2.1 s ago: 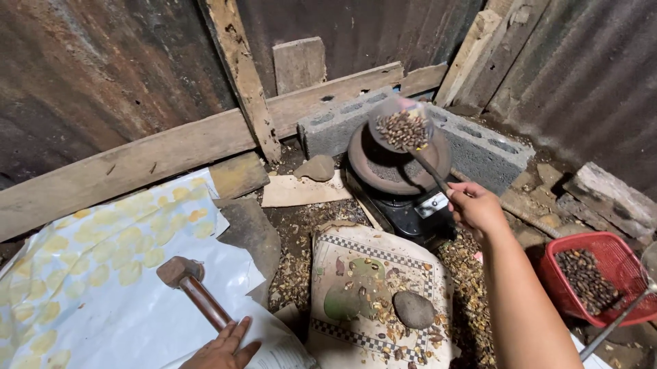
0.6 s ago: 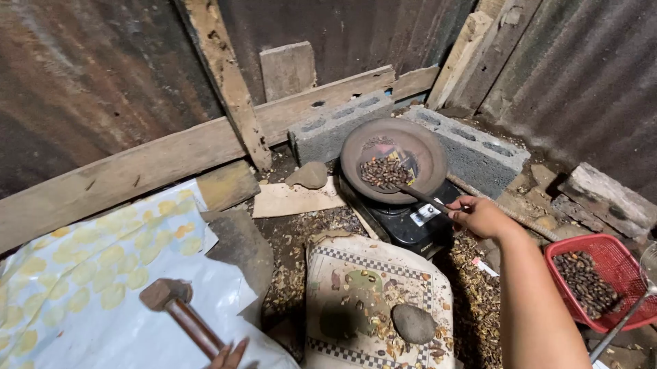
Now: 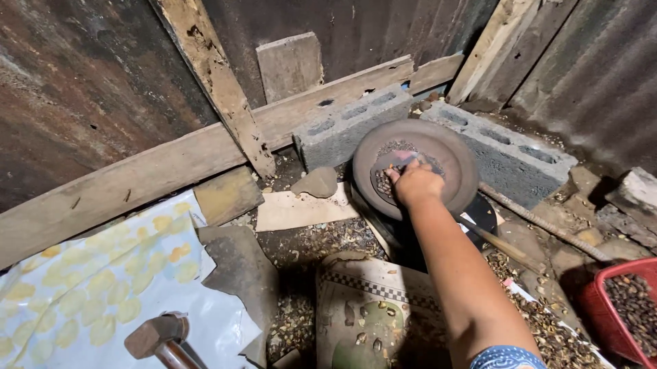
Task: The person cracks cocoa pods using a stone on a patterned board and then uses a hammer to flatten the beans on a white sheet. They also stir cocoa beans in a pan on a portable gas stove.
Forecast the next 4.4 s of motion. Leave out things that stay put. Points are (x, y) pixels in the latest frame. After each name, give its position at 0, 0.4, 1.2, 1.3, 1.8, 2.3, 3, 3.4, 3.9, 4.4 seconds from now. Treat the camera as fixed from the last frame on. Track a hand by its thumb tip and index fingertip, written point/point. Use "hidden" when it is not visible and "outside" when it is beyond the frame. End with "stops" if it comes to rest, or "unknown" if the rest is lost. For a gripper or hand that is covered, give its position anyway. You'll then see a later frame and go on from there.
round grey stone: hidden hidden (416, 364) (414, 355) (410, 344) (388, 329) (370, 342) (373, 338) (365, 328) (369, 333)
right hand: (391, 172)/(415, 171) (408, 164)/(398, 168) outside/(411, 347) outside/(411, 334) (406, 361)/(413, 326) (387, 338)/(393, 313) (374, 359)/(373, 326) (375, 355)/(378, 329) (368, 343)/(368, 311) (371, 348)/(369, 316)

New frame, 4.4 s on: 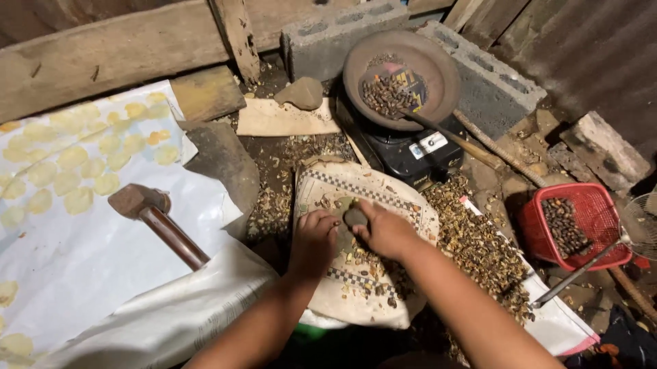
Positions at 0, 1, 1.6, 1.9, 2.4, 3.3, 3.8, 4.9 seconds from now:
round grey stone: (356, 217) (357, 223) (365, 223) (348, 218) (358, 225) (342, 217) (338, 220) (335, 214)
left hand: (335, 230)/(338, 225) (338, 227)/(335, 226) (346, 231)/(344, 223) (335, 229)/(336, 215) (342, 228)/(341, 220) (328, 228)/(332, 220) (325, 232)/(326, 222) (323, 228)/(320, 210)
right hand: (356, 229)/(356, 207) (358, 237)/(362, 216) (368, 236)/(370, 210) (349, 231)/(349, 206) (360, 237)/(364, 216) (345, 231)/(344, 212) (342, 233)/(338, 210) (335, 225)/(338, 201)

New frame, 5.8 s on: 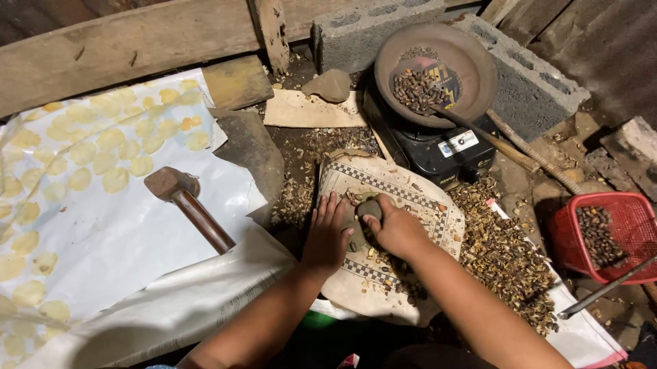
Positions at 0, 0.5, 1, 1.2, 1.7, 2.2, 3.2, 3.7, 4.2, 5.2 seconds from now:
round grey stone: (370, 211) (385, 212) (398, 214) (398, 214) (380, 200) (375, 205) (407, 213) (417, 202) (420, 206) (426, 216)
handful of cocoa beans: (351, 228) (374, 235) stops
left hand: (352, 232)/(345, 202) (347, 218)/(348, 203) (369, 215)/(366, 213) (363, 210)/(364, 203) (354, 224)/(361, 199) (348, 222)/(356, 203) (363, 224)/(363, 201) stops
right hand: (369, 220)/(375, 204) (382, 222)/(388, 208) (396, 224)/(407, 211) (398, 225)/(405, 209) (382, 210)/(384, 192) (376, 217)/(381, 198) (407, 224)/(415, 210) (413, 205)/(426, 194) (387, 230)/(391, 210) (389, 220)/(383, 213)

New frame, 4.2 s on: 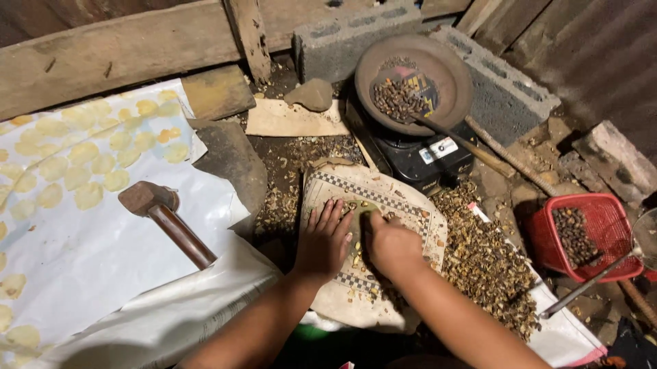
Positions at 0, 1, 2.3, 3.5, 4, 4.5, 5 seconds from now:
round grey stone: (405, 215) (413, 228) stops
left hand: (349, 237)/(352, 212) (348, 238)/(348, 213) (349, 234)/(347, 212) (412, 283)/(418, 268) outside (338, 321)/(328, 301) (327, 298)/(330, 278)
right hand: (372, 238)/(375, 218) (374, 228)/(368, 221) (382, 245)/(378, 236) (377, 241)/(390, 245) (401, 246)/(409, 224) (400, 242)/(406, 211) (397, 248)/(404, 214)

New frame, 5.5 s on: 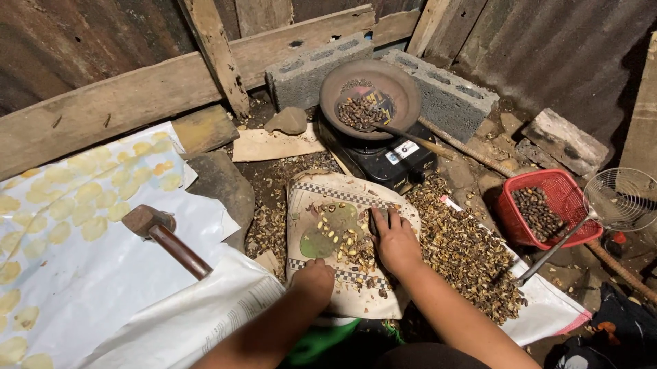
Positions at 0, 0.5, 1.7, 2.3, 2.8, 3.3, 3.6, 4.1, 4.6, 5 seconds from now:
handful of cocoa beans: (338, 235) (338, 235) (338, 235) (338, 235) (338, 235) (338, 235) (338, 235) (338, 235) (322, 225) hidden
left hand: (313, 296)/(318, 272) (319, 290)/(320, 273) (315, 293)/(318, 273) (332, 273)/(323, 276) (327, 276)/(323, 277) (325, 283)/(323, 279) (322, 289)/(323, 280) (310, 256)/(312, 261) (318, 229)/(316, 224) (310, 236)/(312, 245)
right hand: (374, 236)/(375, 203) (373, 236)/(375, 203) (375, 236)/(375, 204) (373, 234)/(372, 230) (358, 257)/(360, 253) (358, 240)/(349, 236) (354, 247)/(347, 242) (347, 264)/(345, 254) (353, 239)/(351, 237) (330, 237)/(328, 230)

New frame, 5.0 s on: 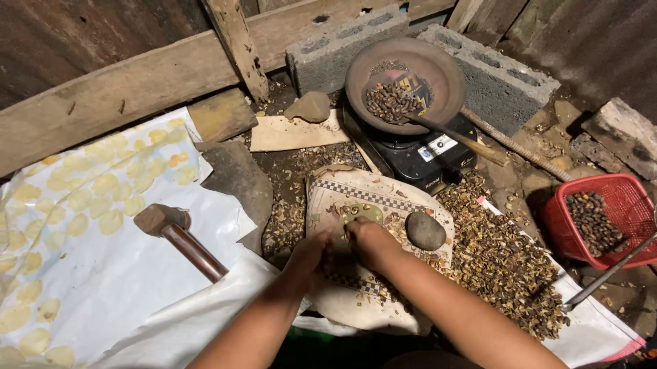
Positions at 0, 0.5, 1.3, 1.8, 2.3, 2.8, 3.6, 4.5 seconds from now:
wooden-handled hammer: (181, 239) (181, 239) (181, 239) (181, 239) (181, 239) (201, 227) (154, 173) (172, 178)
handful of cocoa beans: hidden hidden (325, 259) (315, 253) outside hidden hidden hidden
left hand: (330, 239)/(332, 249) (339, 241)/(341, 249) (334, 247)/(327, 253) (327, 229)/(338, 224) outside/(39, 215) (158, 194)/(159, 188) (107, 222)/(107, 218) (111, 232)/(106, 225)
right hand: (351, 244)/(350, 236) (354, 220)/(353, 220) (361, 240)/(357, 231) (374, 235)/(371, 224) (190, 254)/(203, 239) (174, 232)/(202, 223) (128, 183)/(158, 174) (147, 178)/(176, 167)

